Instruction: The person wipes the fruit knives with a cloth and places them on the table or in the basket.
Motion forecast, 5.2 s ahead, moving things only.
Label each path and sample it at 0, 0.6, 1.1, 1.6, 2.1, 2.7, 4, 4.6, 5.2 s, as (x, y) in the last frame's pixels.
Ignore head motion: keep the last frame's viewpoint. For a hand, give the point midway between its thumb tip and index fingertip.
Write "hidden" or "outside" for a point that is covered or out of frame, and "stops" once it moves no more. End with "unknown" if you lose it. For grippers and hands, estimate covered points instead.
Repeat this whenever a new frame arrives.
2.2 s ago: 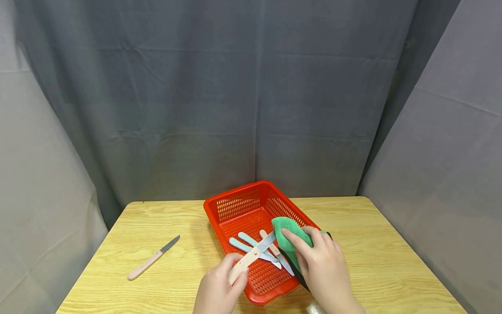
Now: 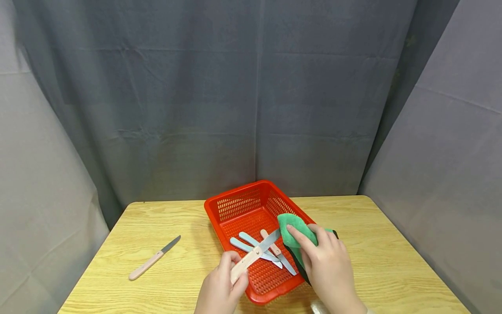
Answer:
pink-handled fruit knife: (257, 251) (256, 250) (258, 251) (256, 253) (254, 253) (250, 241) (264, 244) (266, 259) (274, 264)
green cleaning cloth: (302, 238) (286, 249) (286, 249) (299, 244) (306, 241) (310, 243) stops
left hand: (251, 263) (251, 263) (251, 263) (250, 264) (249, 261) (244, 245) (259, 241) (261, 243) (239, 229)
right hand: (300, 236) (285, 253) (285, 251) (298, 242) (307, 239) (311, 241) stops

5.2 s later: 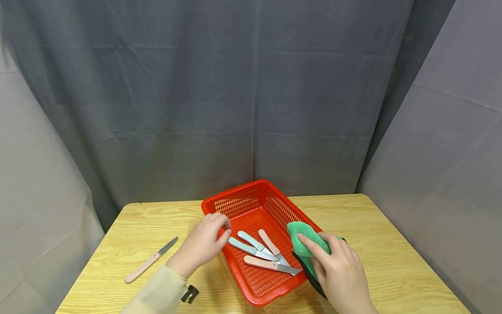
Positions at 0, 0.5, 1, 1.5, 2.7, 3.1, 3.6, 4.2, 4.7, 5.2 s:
pink-handled fruit knife: (153, 259) (155, 258) (156, 257) (154, 258) (175, 231) (194, 230) (219, 235) (239, 239) (243, 239) (243, 239)
green cleaning cloth: (310, 245) (307, 246) (304, 248) (305, 247) (306, 244) (303, 241) (290, 241) (272, 240) (275, 238) (283, 232)
left hand: (237, 230) (200, 241) (163, 257) (160, 258) (181, 235) (200, 235) (220, 244) (240, 244) stops
right hand: (311, 245) (309, 246) (304, 245) (306, 247) (309, 242) (305, 239) (290, 238) (274, 241) (278, 237) (284, 231)

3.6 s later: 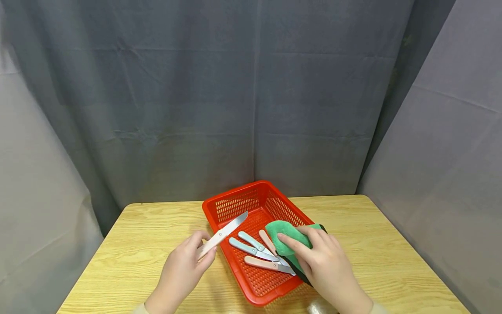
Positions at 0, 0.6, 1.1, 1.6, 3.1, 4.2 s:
pink-handled fruit knife: (220, 235) (239, 239) stops
green cleaning cloth: (290, 242) (273, 241) (275, 239) (283, 232) (279, 238) (272, 243)
left hand: (221, 244) (241, 245) stops
right hand: (290, 239) (274, 242) (278, 237) (284, 232) (282, 237) (274, 246)

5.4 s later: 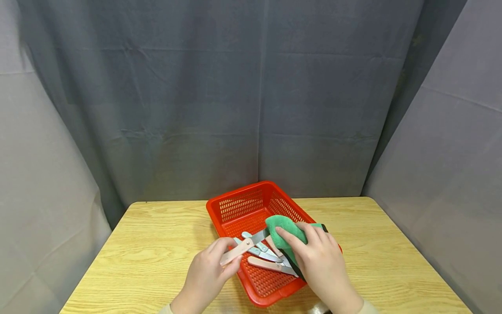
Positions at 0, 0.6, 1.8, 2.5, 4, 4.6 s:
green cleaning cloth: (289, 236) (290, 239) (275, 250) (284, 242) (282, 245) (297, 238)
right hand: (288, 234) (290, 238) (274, 254) (283, 241) (283, 248) (297, 238)

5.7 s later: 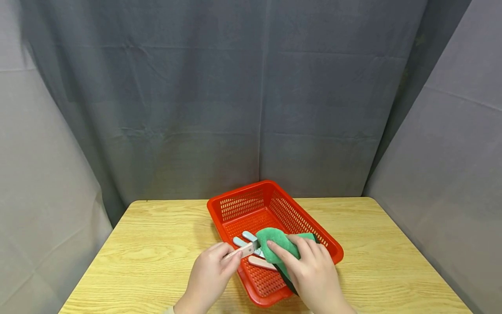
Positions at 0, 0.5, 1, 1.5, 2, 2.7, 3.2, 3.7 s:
pink-handled fruit knife: (249, 249) (249, 249) (249, 249) (245, 243) (245, 241) (251, 236) (255, 240) (264, 244)
green cleaning cloth: (282, 247) (294, 240) (296, 239) (299, 240) (302, 238) (305, 237) stops
left hand: (247, 254) (247, 254) (247, 253) (245, 248) (244, 245) (249, 236) (254, 237) (265, 240)
right hand: (280, 246) (293, 240) (297, 239) (299, 239) (302, 236) (306, 237) stops

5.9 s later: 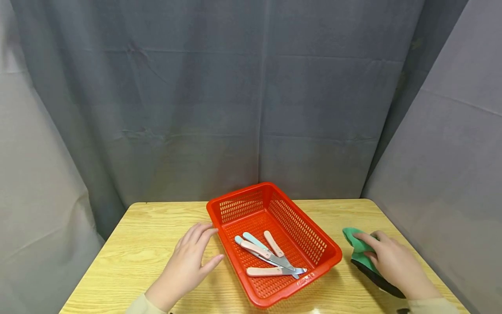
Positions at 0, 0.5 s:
green cleaning cloth: (364, 252) (361, 265)
right hand: (362, 243) (358, 254)

